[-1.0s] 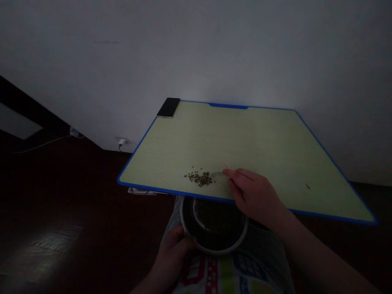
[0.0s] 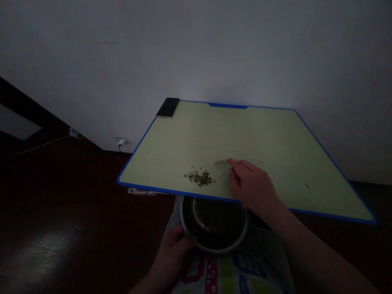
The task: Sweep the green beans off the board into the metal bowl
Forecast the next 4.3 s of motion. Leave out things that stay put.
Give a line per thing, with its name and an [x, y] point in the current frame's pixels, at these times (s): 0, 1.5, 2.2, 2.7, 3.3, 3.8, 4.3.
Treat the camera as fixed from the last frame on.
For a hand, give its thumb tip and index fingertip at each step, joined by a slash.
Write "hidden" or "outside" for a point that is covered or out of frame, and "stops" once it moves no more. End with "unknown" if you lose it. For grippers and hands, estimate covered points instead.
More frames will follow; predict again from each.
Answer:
metal fork: [226, 163] [228, 173] [219, 166] [225, 177] [227, 172] [226, 173] [234, 165]
right hand: [232, 168]/[224, 161] [238, 181]/[226, 174] [226, 172]/[217, 165] [235, 184]/[225, 178] [235, 180]/[225, 172] [234, 181]/[224, 173] [240, 172]/[232, 164]

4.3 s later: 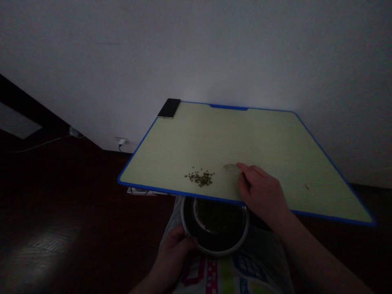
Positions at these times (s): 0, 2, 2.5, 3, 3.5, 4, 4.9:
metal fork: [235, 167] [222, 171] [211, 168] [221, 178] [230, 187] [214, 164] [230, 185]
right hand: [241, 174]/[233, 166] [233, 177]/[221, 171] [220, 171]/[208, 167] [236, 180]/[220, 177] [244, 186]/[230, 185] [225, 166]/[212, 163] [246, 185]/[230, 185]

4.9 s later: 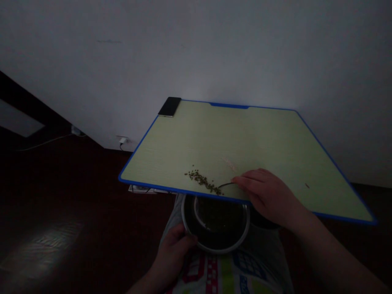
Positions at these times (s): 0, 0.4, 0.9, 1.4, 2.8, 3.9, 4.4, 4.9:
metal fork: [230, 183] [235, 188] [230, 186] [227, 184] [239, 190] [235, 192] [234, 190] [237, 187]
right hand: [246, 183]/[230, 183] [250, 188]/[232, 188] [245, 186]/[229, 186] [243, 183]/[227, 183] [254, 190]/[238, 189] [251, 192]/[235, 190] [250, 190]/[232, 189] [252, 190]/[237, 185]

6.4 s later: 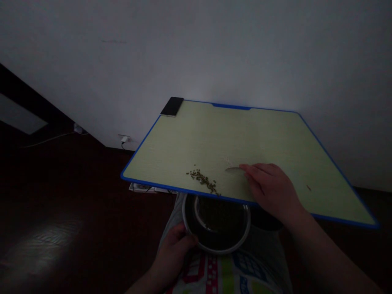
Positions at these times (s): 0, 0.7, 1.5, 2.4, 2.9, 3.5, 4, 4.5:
metal fork: [238, 168] [232, 187] [230, 187] [231, 191] [234, 186] [234, 177] [229, 167] [226, 178]
right hand: [248, 173]/[237, 167] [248, 187]/[231, 186] [246, 189]/[230, 187] [245, 192]/[231, 190] [248, 190]/[235, 185] [243, 184]/[232, 178] [237, 174]/[229, 167] [239, 181]/[225, 178]

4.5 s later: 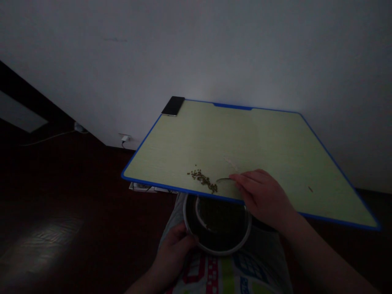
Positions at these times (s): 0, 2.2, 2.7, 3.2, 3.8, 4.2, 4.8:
metal fork: [228, 179] [224, 176] [224, 168] [235, 161] [227, 181] [228, 183] [228, 186]
right hand: [241, 182]/[228, 179] [234, 182]/[224, 176] [231, 175]/[223, 168] [241, 168]/[233, 161] [241, 185]/[225, 181] [243, 186]/[228, 183] [241, 188]/[225, 186]

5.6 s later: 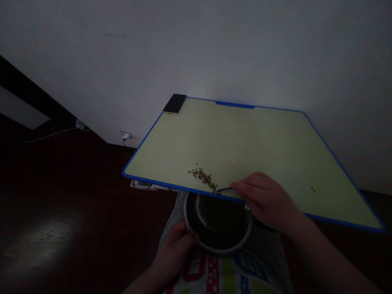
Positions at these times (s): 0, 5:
metal fork: [230, 188] [228, 171]
right hand: [243, 190]/[226, 188] [236, 179]/[227, 172]

